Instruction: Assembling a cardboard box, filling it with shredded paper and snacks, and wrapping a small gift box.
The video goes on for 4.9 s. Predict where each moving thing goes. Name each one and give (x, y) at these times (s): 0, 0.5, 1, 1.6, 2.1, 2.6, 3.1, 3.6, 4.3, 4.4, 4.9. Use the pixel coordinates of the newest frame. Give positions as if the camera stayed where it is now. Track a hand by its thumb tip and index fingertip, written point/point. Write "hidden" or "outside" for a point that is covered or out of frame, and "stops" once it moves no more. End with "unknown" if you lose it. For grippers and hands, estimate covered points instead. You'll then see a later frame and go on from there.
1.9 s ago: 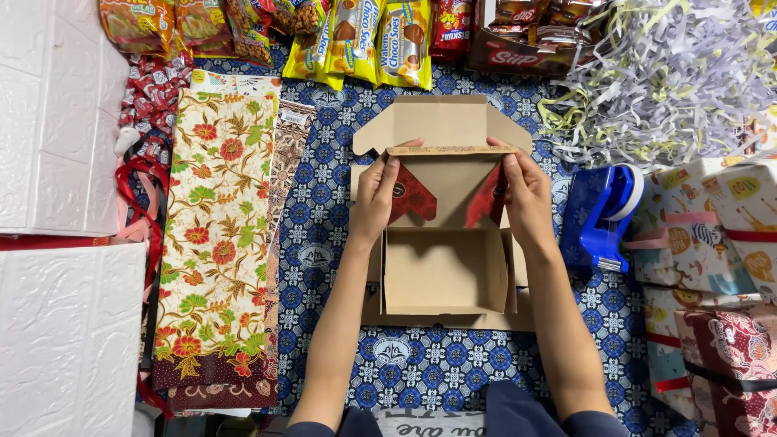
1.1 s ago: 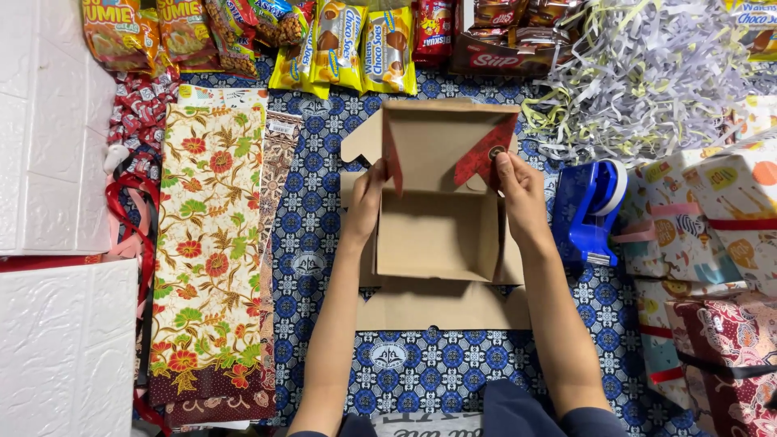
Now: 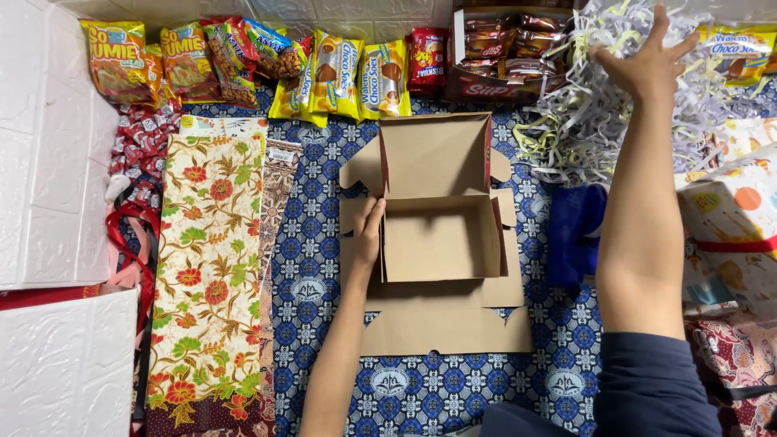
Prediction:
handful of shredded paper: (643, 55) (658, 42) (638, 77) (429, 238) (430, 234) (425, 235) (420, 239) (425, 239) (421, 240) (423, 242) (431, 244)
left hand: (382, 202)/(377, 221) (385, 203)/(383, 190) (384, 203)/(377, 220) (379, 199)/(388, 188) (381, 202)/(387, 191) (382, 202)/(380, 180) (383, 202)/(382, 183) (377, 199)/(379, 178) (384, 208)/(389, 190) (387, 213)/(389, 190) (387, 215)/(376, 186)
right hand: (594, 49)/(662, 8) (655, 44)/(669, 15) (650, 74)/(659, 22) (424, 279)/(404, 234) (431, 248)/(417, 238) (455, 236)/(455, 227) (428, 227)/(429, 217) (399, 227)/(395, 219) (419, 271)/(412, 263) (431, 290)/(428, 285) (408, 279)/(427, 291)

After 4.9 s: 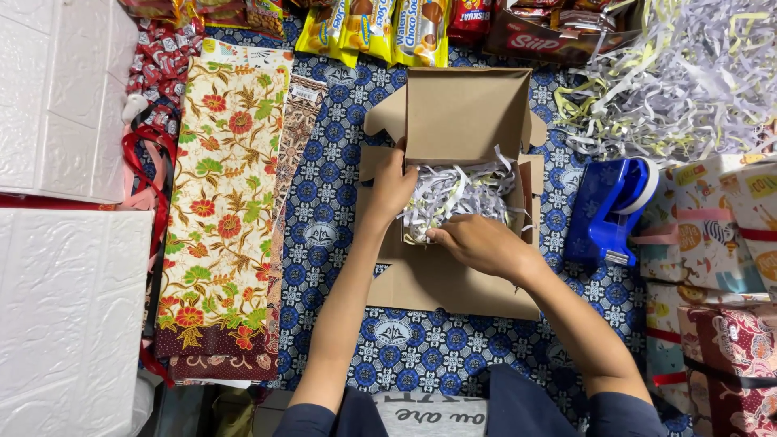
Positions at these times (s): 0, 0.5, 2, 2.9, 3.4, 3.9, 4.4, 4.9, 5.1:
left hand: (414, 167)/(405, 135) (407, 165)/(400, 138) (411, 140)/(405, 135) (400, 141)/(401, 135) stops
right hand: (431, 232)/(447, 248) (410, 250)/(415, 238) (403, 233)/(410, 241) (409, 190)/(405, 173) (421, 185)/(413, 176) (440, 193)/(423, 184) (487, 179)/(485, 168) (477, 185)/(473, 175) (495, 167)/(500, 146)

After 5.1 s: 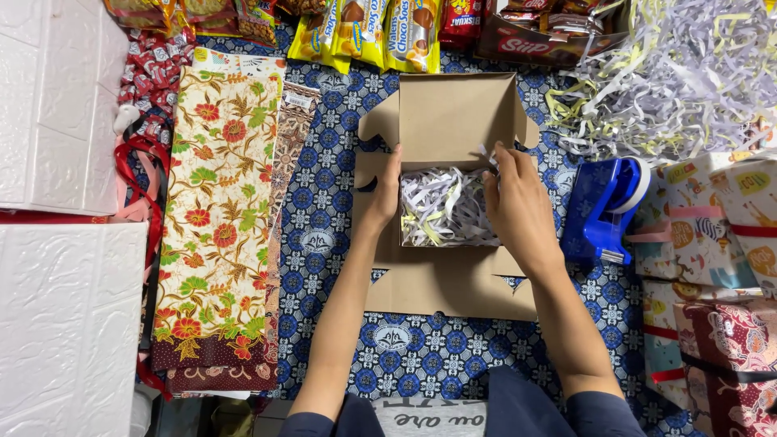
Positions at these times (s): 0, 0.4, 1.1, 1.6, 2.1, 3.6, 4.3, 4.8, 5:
right hand: (492, 172)/(496, 151) (469, 184)/(473, 179) (510, 214)/(505, 209) (477, 216)/(471, 220) (443, 205)/(437, 187) (453, 189)/(441, 179) (450, 198)/(446, 196) (444, 193)/(436, 183) (451, 187)/(441, 183)

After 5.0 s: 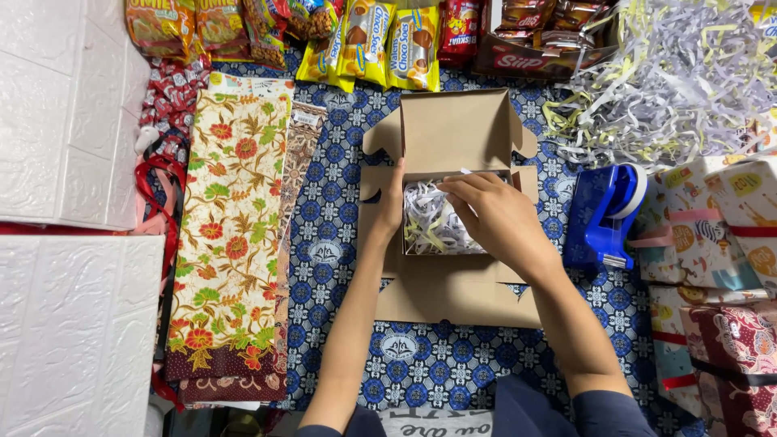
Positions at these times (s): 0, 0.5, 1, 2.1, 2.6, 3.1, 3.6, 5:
handful of shredded paper: (447, 217) (418, 229) stops
yellow Walens Choco Soes packet: (367, 41) (362, 30) (367, 9) (447, 204) stops
left hand: (408, 156)/(406, 145) (412, 170)/(414, 153) (410, 171)/(404, 191) (408, 179)/(416, 179) (410, 176)/(413, 191) (409, 177)/(411, 192) (451, 212)/(452, 182) (469, 234)/(448, 201)
right hand: (451, 194)/(441, 190) (345, 33)/(372, 10) (342, 24)/outside (480, 224)/(437, 204) (427, 237)/(422, 200) (428, 236)/(423, 198) (445, 241)/(448, 194) (460, 237)/(454, 199)

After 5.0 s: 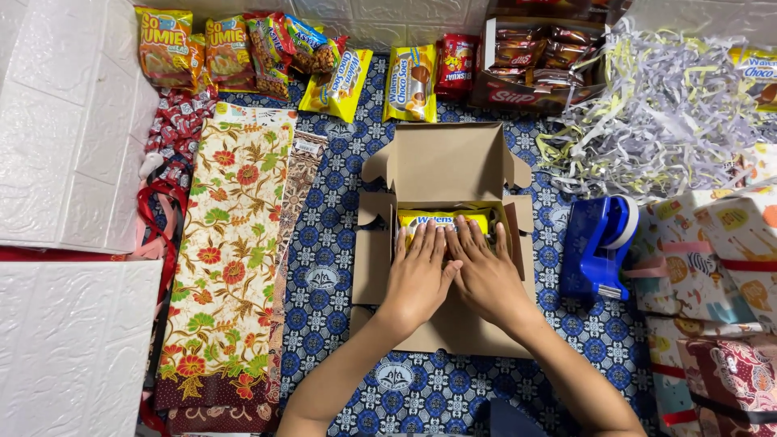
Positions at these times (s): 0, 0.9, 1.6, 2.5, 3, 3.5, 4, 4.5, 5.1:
small brown Siip snack packet: hidden hidden hidden (557, 48) (578, 42) (608, 35) (427, 258) (420, 272) (418, 272)
left hand: (462, 264)/(442, 230) (446, 249)/(449, 229) (364, 212)/(383, 210) (382, 214)/(390, 208) (381, 214)/(388, 208) (381, 211)/(389, 208) (389, 215)/(389, 200) stops
right hand: (454, 266)/(447, 228) (457, 265)/(453, 218) (557, 133)/(545, 116) (559, 65)/(558, 52) unknown

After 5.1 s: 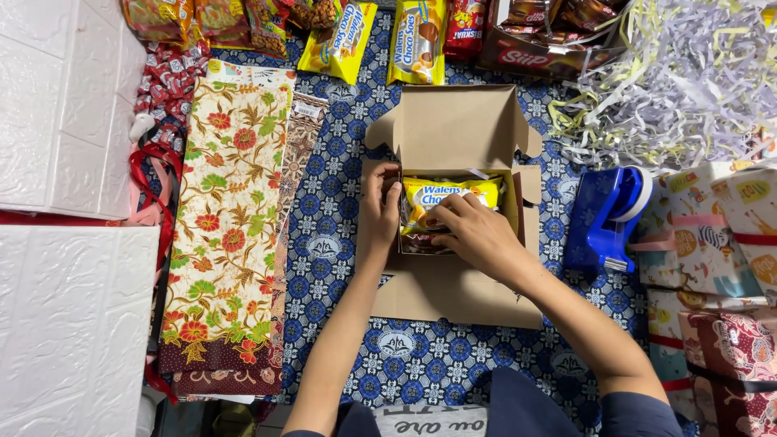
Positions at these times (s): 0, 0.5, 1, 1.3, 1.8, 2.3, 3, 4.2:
red Biskuat packet: (465, 27) (465, 27) (456, 11) (457, 15) (454, 20) (471, 143) (471, 231) (481, 234)
left hand: (399, 185)/(396, 168) (399, 183)/(397, 166) (396, 182)/(397, 167) (395, 179)/(396, 165) (393, 178)/(396, 165) (392, 180)/(394, 166) (397, 181)/(396, 166) (386, 161)/(390, 153)
right hand: (434, 242)/(435, 220) (434, 238)/(437, 216) (455, 8)/(470, 6) (466, 16)/(474, 6) (461, 21)/outside (490, 162)/(473, 131) (486, 233)/(472, 221) (540, 158)/(534, 148)

